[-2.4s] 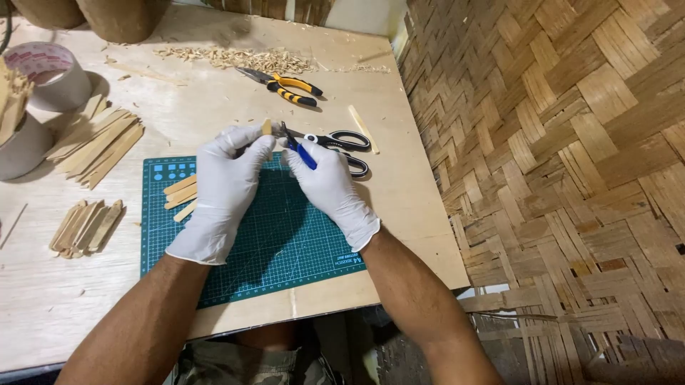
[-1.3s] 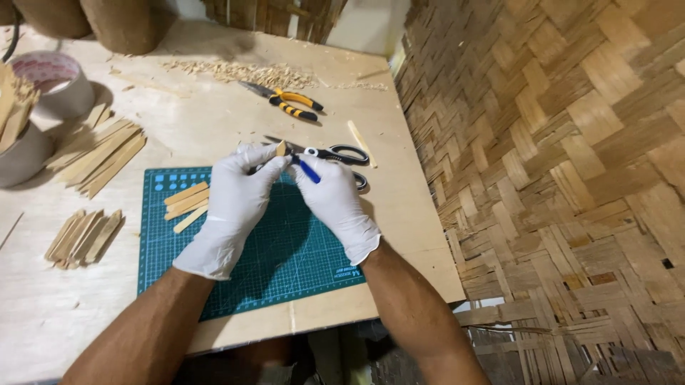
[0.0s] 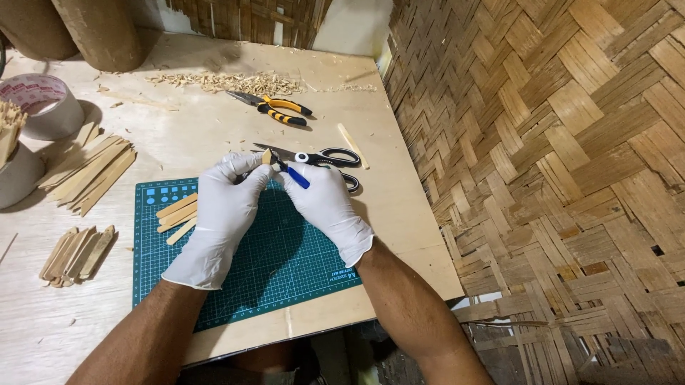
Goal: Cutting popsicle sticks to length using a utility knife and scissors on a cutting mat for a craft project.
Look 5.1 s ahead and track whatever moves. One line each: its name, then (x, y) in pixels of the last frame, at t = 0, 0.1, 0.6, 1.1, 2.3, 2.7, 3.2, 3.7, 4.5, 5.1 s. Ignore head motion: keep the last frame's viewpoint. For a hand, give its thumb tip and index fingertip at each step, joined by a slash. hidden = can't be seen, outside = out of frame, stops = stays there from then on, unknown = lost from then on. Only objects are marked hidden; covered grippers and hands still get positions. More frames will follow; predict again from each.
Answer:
blue-handled cutters: (293, 173) (294, 173) (292, 175) (292, 174) (294, 175) (298, 173) (295, 172) (302, 163) (319, 154) (312, 149)
short popsicle stick: (267, 158) (266, 159) (265, 160) (265, 160) (268, 161) (273, 157) (271, 157) (263, 154) (250, 158) (90, 246)
left hand: (275, 170)/(271, 157) (276, 170)/(272, 156) (274, 169)/(269, 156) (272, 170)/(270, 159) (281, 171)/(272, 155) (286, 167)/(274, 167) (284, 168)/(272, 168) (274, 163)/(266, 164) (244, 166)/(244, 159) (84, 252)/(67, 247)
right hand: (274, 170)/(277, 165) (274, 170)/(277, 166) (275, 172)/(278, 168) (276, 173)/(279, 167) (281, 181)/(288, 182) (284, 179)/(293, 182) (283, 177)/(292, 184) (285, 160)/(296, 168) (306, 149)/(313, 152) (300, 149)/(307, 154)

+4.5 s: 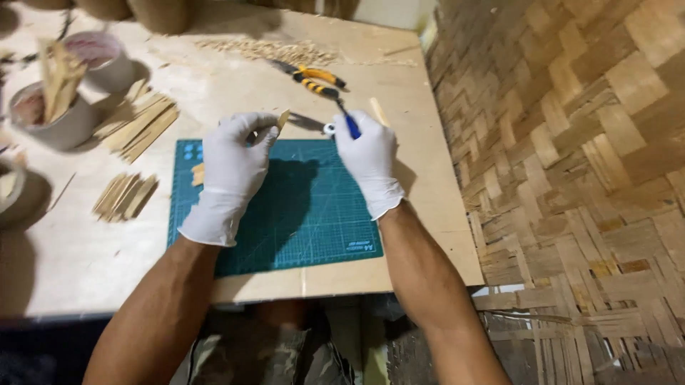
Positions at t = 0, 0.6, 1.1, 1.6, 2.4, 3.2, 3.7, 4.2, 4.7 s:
blue-handled cutters: (349, 122) (343, 117) (344, 118) (340, 118) (337, 126) (330, 143) (341, 140) stops
short popsicle stick: (281, 121) (135, 189) (145, 207) stops
short popsicle stick: hidden hidden hidden (226, 158) (295, 110) (303, 115) (309, 119) (315, 126) (314, 127)
left hand: (275, 128)/(275, 121) (130, 194)/(115, 187) (219, 172)/(214, 163) (218, 167)/(220, 156) (297, 119)/(296, 109) (304, 119)/(306, 116) (313, 124)/(313, 118) (318, 137)/(317, 122) (318, 138)/(318, 123)
right hand: (337, 116)/(344, 120) (331, 116)/(338, 122) (329, 117)/(337, 124) (326, 118)/(333, 125) (321, 122)/(324, 122) (318, 140)/(320, 127) (319, 134)/(323, 127) (324, 136)/(323, 133) (318, 131)/(325, 146)

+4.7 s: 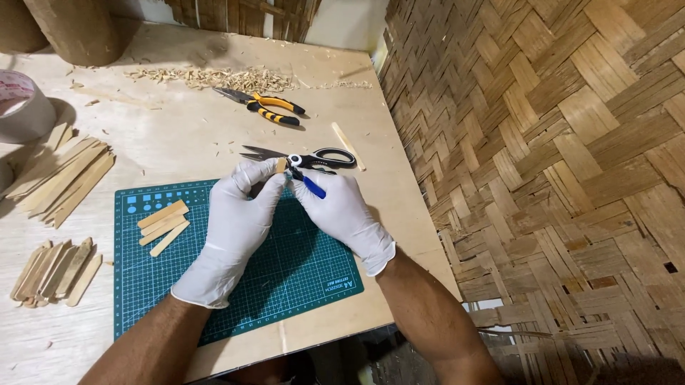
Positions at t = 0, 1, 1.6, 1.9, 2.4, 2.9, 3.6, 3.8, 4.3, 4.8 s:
left hand: (286, 178)/(284, 162) (288, 178)/(286, 163) (287, 179)/(284, 163) (287, 178)/(285, 162) (285, 178)/(282, 163) (285, 177)/(284, 163) (284, 181)/(284, 166) (291, 181)/(287, 164) (295, 178)/(291, 174) (294, 180)/(291, 176)
right hand: (286, 173)/(294, 187) (294, 178)/(297, 172) (296, 180)/(299, 176) (295, 179)/(298, 177) (294, 180)/(296, 175) (293, 182)/(294, 177) (288, 185)/(294, 179) (289, 183)/(291, 175) (299, 186)/(303, 181) (301, 180)/(303, 182)

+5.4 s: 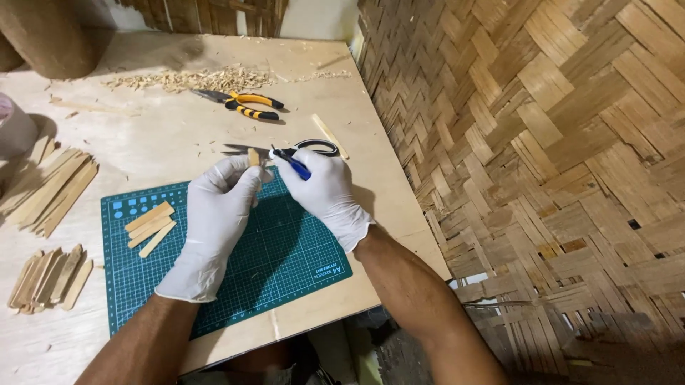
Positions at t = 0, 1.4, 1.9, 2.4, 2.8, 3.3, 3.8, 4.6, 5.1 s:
blue-handled cutters: (295, 165) (286, 175) (284, 174) (286, 175) (288, 176) (287, 175) (292, 173) (287, 176) (294, 160)
left hand: (261, 170)/(265, 163) (261, 171)/(254, 153) (263, 172)/(256, 153) (259, 174)/(253, 152) (262, 172)/(258, 152) (262, 174)/(257, 156) (271, 174)/(266, 164) (266, 173)/(263, 172) (254, 164)/(255, 161)
right hand: (278, 157)/(293, 168) (269, 169)/(273, 171) (272, 173)/(278, 171) (273, 174)/(278, 176) (273, 172)/(277, 173) (276, 174)/(280, 170) (282, 177)/(287, 172) (279, 177)/(294, 183) (283, 159)/(295, 164)

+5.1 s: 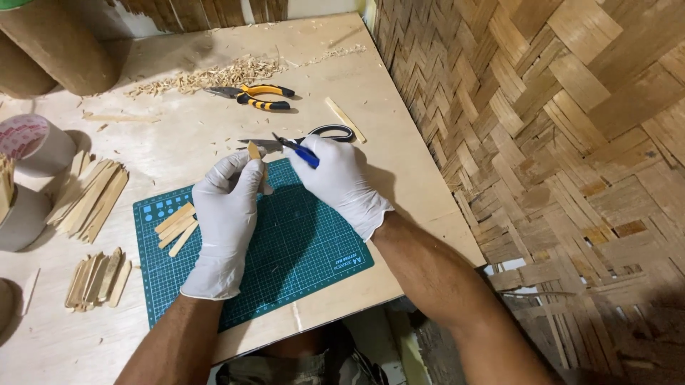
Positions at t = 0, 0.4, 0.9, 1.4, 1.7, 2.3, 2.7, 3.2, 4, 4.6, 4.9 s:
blue-handled cutters: (302, 153) (315, 141) (307, 143) (310, 143) (310, 143) (307, 148) (302, 157) (294, 163) (288, 171) stops
short popsicle stick: (255, 154) (226, 146) (126, 263) (124, 268) (123, 270) (122, 276) stops
short popsicle stick: (183, 238) (183, 238) (183, 238) (183, 238) (190, 236) (214, 243) (234, 226) (254, 159) (264, 163) stops
left hand: (261, 161)/(262, 158) (237, 158)/(229, 149) (114, 271)/(105, 264) (167, 246)/(163, 243) (179, 244)/(170, 244) (208, 247)/(198, 249) (230, 237)/(232, 228) (267, 170)/(265, 148) (271, 175)/(266, 158) stops
right hand: (290, 153)/(303, 157) (299, 139)/(310, 142) (294, 143)/(310, 149) (296, 142)/(312, 148) (297, 144)/(313, 149) (294, 148)/(308, 154) (283, 155)/(296, 161) (278, 162)/(282, 156) (269, 170)/(272, 161) (275, 170)/(276, 160) (279, 171)/(278, 161)

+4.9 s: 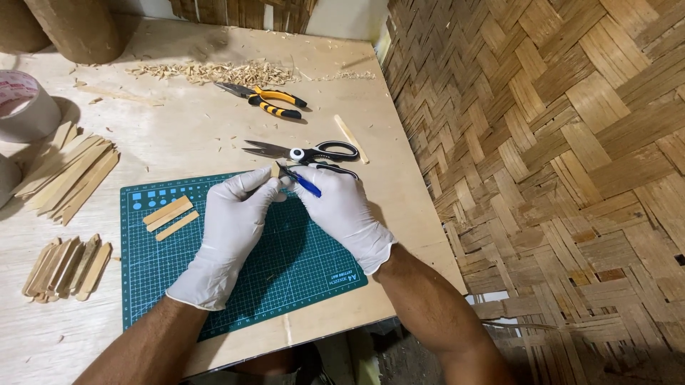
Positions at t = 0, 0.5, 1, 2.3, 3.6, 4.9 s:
right hand: (292, 182)/(292, 171) (293, 185)/(294, 178) (295, 184)/(304, 185) (283, 177)/(280, 171) (284, 182)/(286, 176) (285, 186)/(299, 188)

